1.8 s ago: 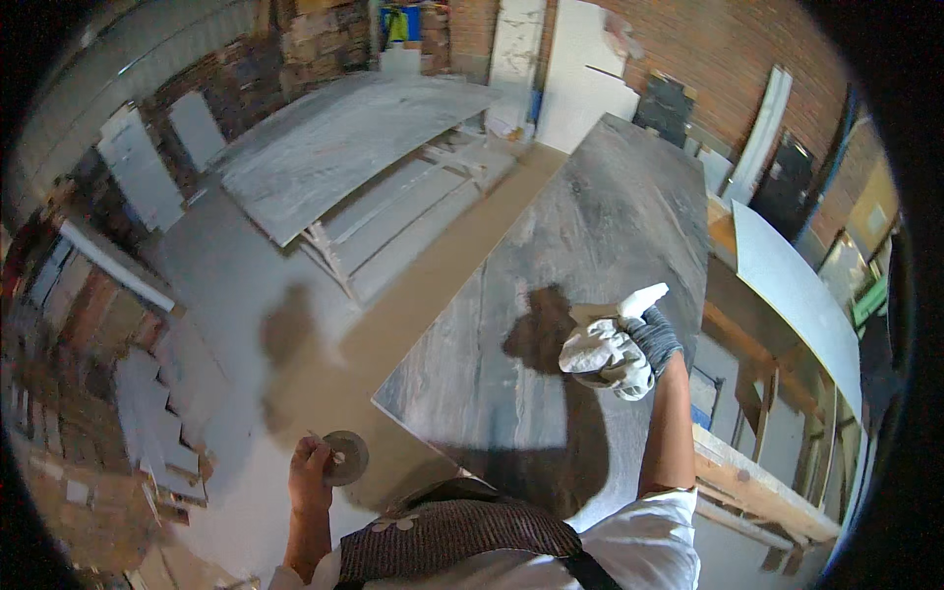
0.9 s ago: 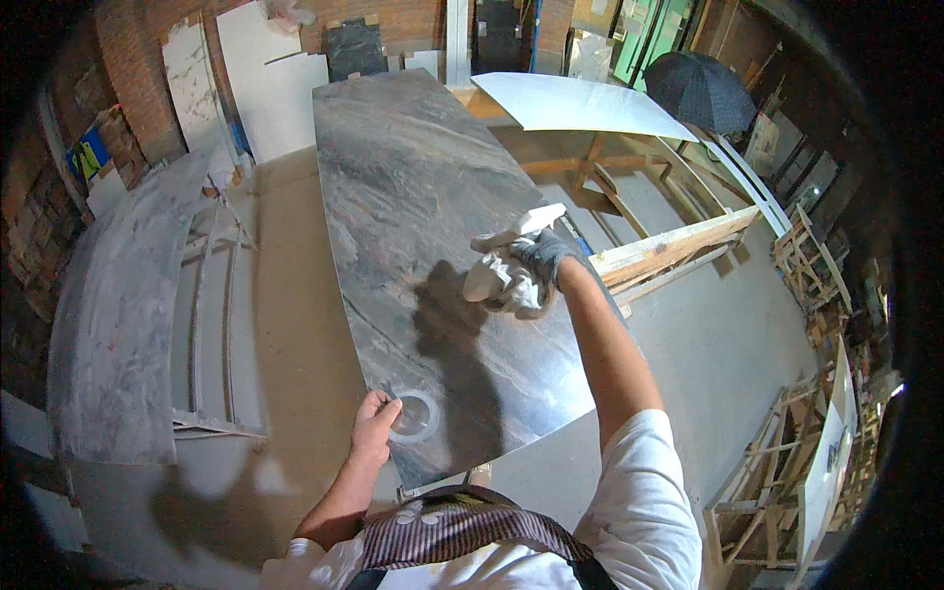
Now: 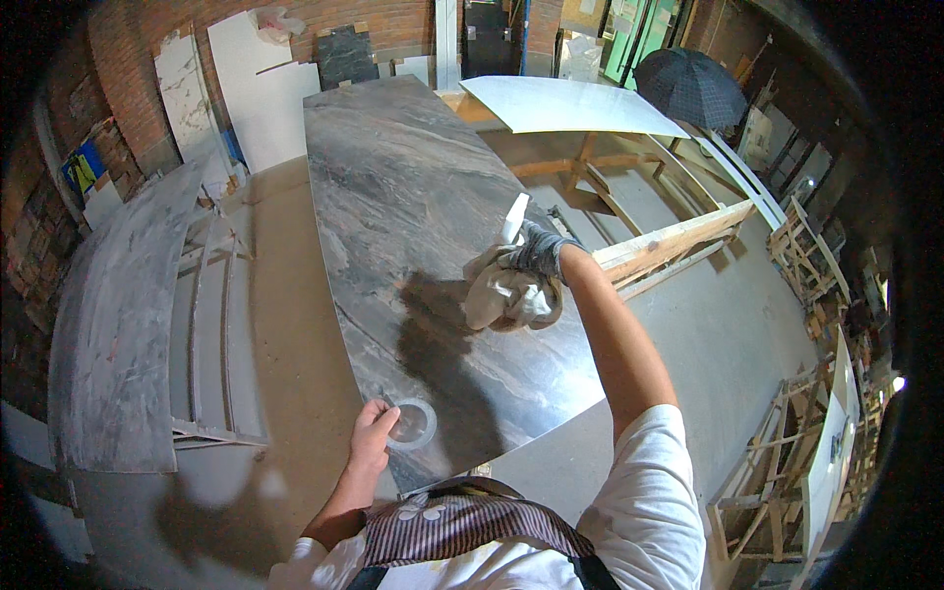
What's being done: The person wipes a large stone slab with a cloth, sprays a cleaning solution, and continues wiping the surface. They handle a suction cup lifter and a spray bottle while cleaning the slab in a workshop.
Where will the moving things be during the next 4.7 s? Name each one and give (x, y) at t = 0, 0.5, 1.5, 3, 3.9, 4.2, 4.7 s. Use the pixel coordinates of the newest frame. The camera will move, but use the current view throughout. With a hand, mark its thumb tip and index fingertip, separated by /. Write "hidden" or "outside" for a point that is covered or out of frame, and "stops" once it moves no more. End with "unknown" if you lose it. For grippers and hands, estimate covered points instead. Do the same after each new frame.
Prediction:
white spray bottle: (509, 236) (508, 231) (511, 263) stops
crumpled white cloth: (510, 294) (497, 281) (499, 383) (545, 434) (431, 439) (391, 312) (383, 326)
round gray disc with center hole: (410, 423) (405, 429) (365, 431) (358, 409) (256, 449) (253, 475) (253, 487)
small thin metal blade: hidden hidden hidden (347, 380) (241, 427) (233, 458) (234, 472)
left hand: (395, 409)/(390, 409) (389, 416)/(384, 416) (352, 421)/(347, 423) (352, 392)/(346, 390) (244, 434)/(246, 435) (237, 465)/(239, 465) (239, 478)/(240, 478)
right hand: (502, 259)/(513, 242) (483, 251)/(494, 244) (501, 362)/(514, 326) (569, 415)/(563, 413) (404, 467)/(425, 445) (382, 346)/(385, 315) (392, 376)/(378, 353)

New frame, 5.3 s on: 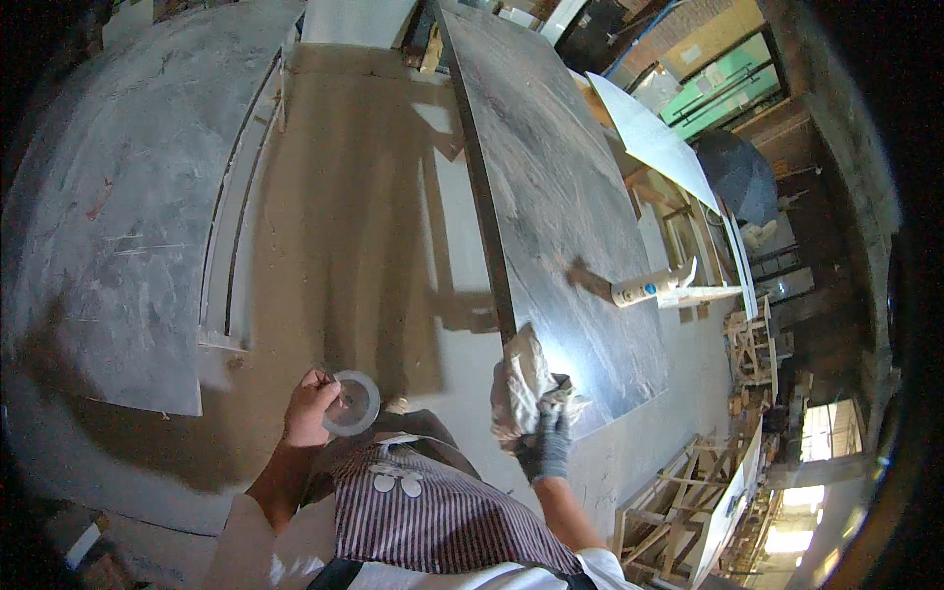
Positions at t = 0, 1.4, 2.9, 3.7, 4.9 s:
crumpled white cloth: (527, 386) hidden (451, 35) (538, 79) (393, 43)
round gray disc with center hole: (350, 403) (335, 102) outside (420, 1) outside
small thin metal blade: hidden (320, 89) outside hidden outside
left hand: (334, 384)/(330, 386) (324, 93)/(323, 99) outside outside outside

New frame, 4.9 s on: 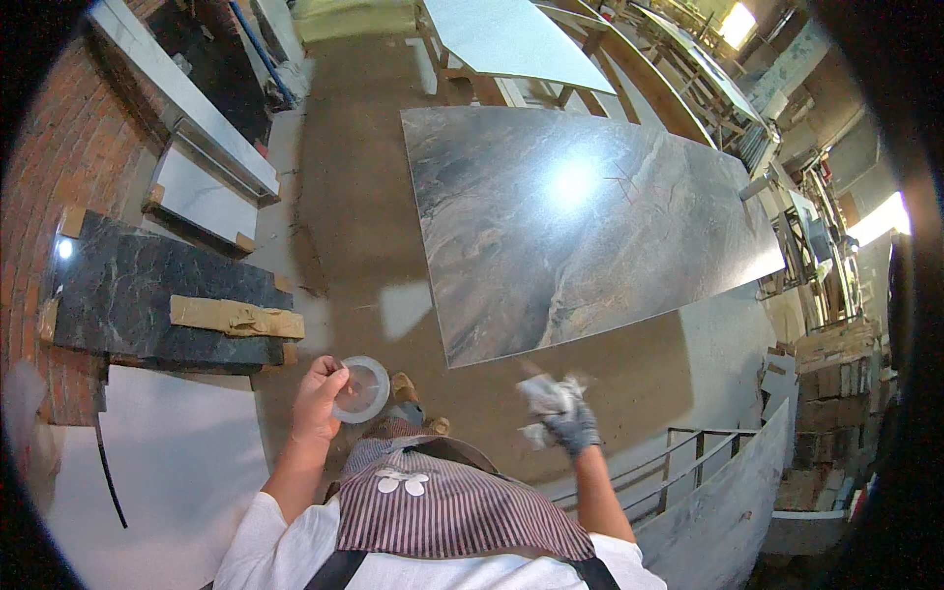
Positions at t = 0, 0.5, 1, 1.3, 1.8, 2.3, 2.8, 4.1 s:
crumpled white cloth: (549, 404) (554, 231) (566, 232) stops
round gray disc with center hole: (358, 389) (383, 402) (323, 328) (304, 288) (331, 256) (328, 172) (328, 114) (327, 114)
small thin metal blade: (344, 369) (367, 371) (319, 296) (305, 254) (355, 208) (399, 172) (402, 144) (404, 143)
left hand: (342, 373)/(336, 369) (377, 385)/(371, 381) (321, 305)/(318, 307) (307, 265)/(307, 268) (342, 245)/(346, 245) (335, 157)/(341, 158) (337, 98)/(349, 107) (343, 101)/(352, 116)
right hand: (534, 411)/(544, 390) (537, 288)/(555, 260) (345, 300)/(347, 291) (321, 263)/(316, 247) (351, 233)/(338, 214) (389, 177)/(391, 173) (398, 145)/(393, 144) (403, 145)/(399, 143)

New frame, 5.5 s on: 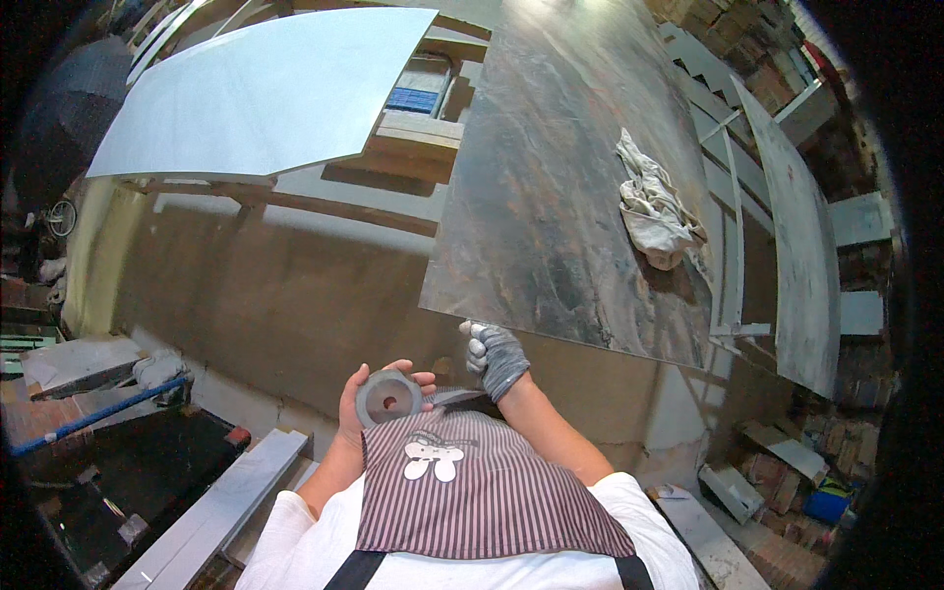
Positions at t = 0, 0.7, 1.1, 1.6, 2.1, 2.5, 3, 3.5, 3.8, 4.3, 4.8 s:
round gray disc with center hole: (389, 401) (455, 395) (497, 394) (509, 373) (501, 274) (495, 270) (491, 269) (488, 268) (489, 266) (582, 283) (603, 280)
small thin metal blade: (469, 322) (547, 339) (568, 345) (570, 345) (584, 348) (600, 353) (622, 357) (650, 362) (656, 365) (665, 368) (661, 357)
left hand: (365, 364)/(409, 364) (439, 352)/(483, 359) (480, 351)/(523, 359) (482, 330)/(529, 330) (474, 238)/(509, 226) (472, 237)/(505, 225) unknown
right hand: (475, 326)/(464, 326) (551, 342)/(543, 342) (574, 346)/(566, 345) (573, 346)/(565, 348) (590, 349)/(581, 352) (606, 354)/(598, 357) (627, 360)/(619, 361) (655, 365)/(649, 365) (691, 377)/(688, 374) (666, 376)/(661, 368) (657, 359)/(657, 354)

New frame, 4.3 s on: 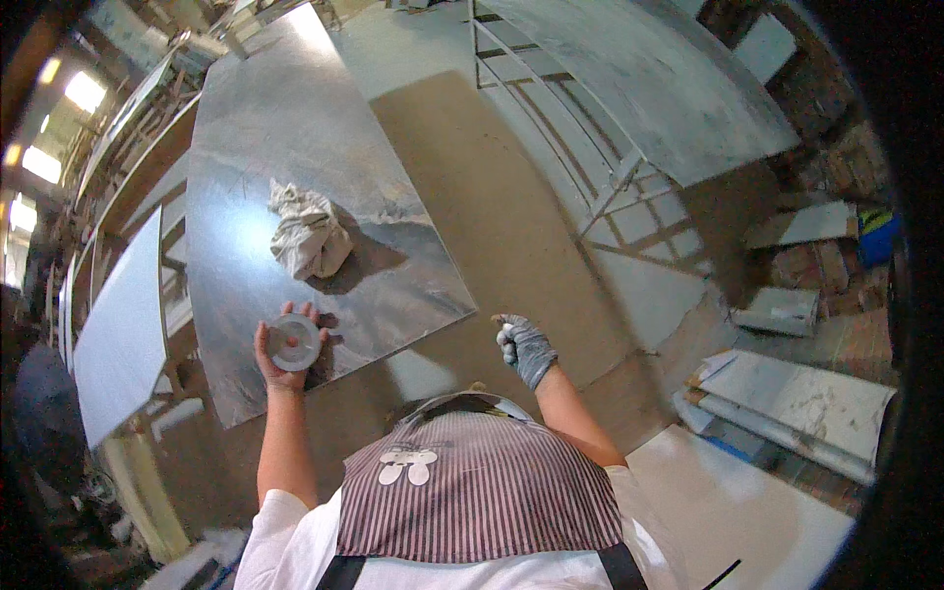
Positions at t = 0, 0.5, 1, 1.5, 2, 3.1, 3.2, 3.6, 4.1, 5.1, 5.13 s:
round gray disc with center hole: (292, 342) (303, 327) (302, 327) (301, 327) (301, 327) (300, 328) (302, 324) (303, 328) (306, 327) (309, 336) (310, 336)
small thin metal blade: (499, 317) (478, 313) (476, 321) (469, 320) (466, 314) (466, 322) (470, 321) (467, 322) (452, 279) (421, 192) (422, 191)
left hand: (258, 325)/(288, 304) (276, 296)/(313, 287) (277, 295)/(313, 285) (277, 294)/(313, 285) (277, 294)/(311, 285) (276, 293)/(312, 284) (278, 291)/(314, 283) (278, 296)/(314, 287) (281, 294)/(318, 286) (281, 308)/(317, 294) (281, 307)/(316, 294)
right hand: (505, 323)/(495, 319) (472, 320)/(471, 314) (477, 316)/(477, 307) (483, 307)/(481, 300) (469, 316)/(465, 314) (472, 323)/(466, 324) (474, 319)/(468, 322) (463, 322)/(462, 333) (486, 314)/(477, 305) (424, 192)/(424, 194) (424, 192)/(424, 194)

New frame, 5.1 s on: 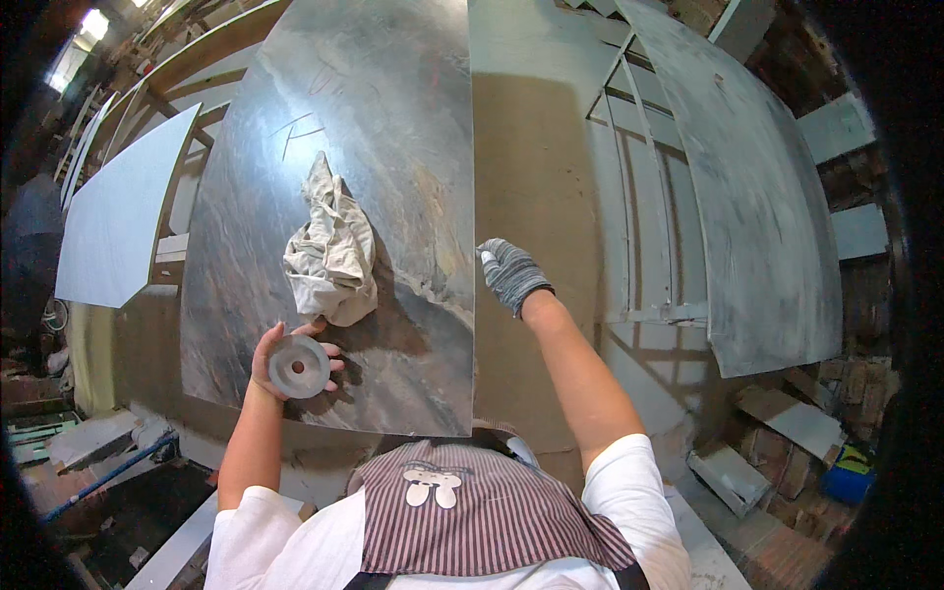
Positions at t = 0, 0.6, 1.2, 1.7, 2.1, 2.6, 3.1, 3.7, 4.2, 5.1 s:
crumpled white cloth: (330, 254) (330, 254) (330, 254) (330, 254) (330, 254) (330, 254) (339, 237) (451, 182) (442, 379) (308, 347)
round gray disc with center hole: (298, 367) (297, 363) (297, 358) (296, 354) (294, 351) (433, 450) (534, 408) (566, 412) (563, 425) (584, 381)
small thin metal blade: (481, 248) (480, 248) (479, 308) (475, 373) hidden hidden hidden hidden hidden hidden
left hand: (277, 322)/(320, 323) (272, 321)/(311, 319) (270, 316)/(311, 312) (269, 316)/(311, 307) (264, 317)/(307, 303) (400, 421)/(439, 399) (344, 279)/(317, 251) (487, 235)/(471, 198) (480, 431)/(477, 411) (337, 403)/(334, 385)
right hand: (482, 253)/(482, 250) (481, 253)/(486, 256) (482, 314)/(485, 313) (480, 383)/(484, 379) (473, 457)/(474, 451) (513, 421)/(509, 424) (557, 405)/(569, 402) (591, 415)/(602, 410) (591, 423)/(601, 418) (602, 379)/(610, 369)

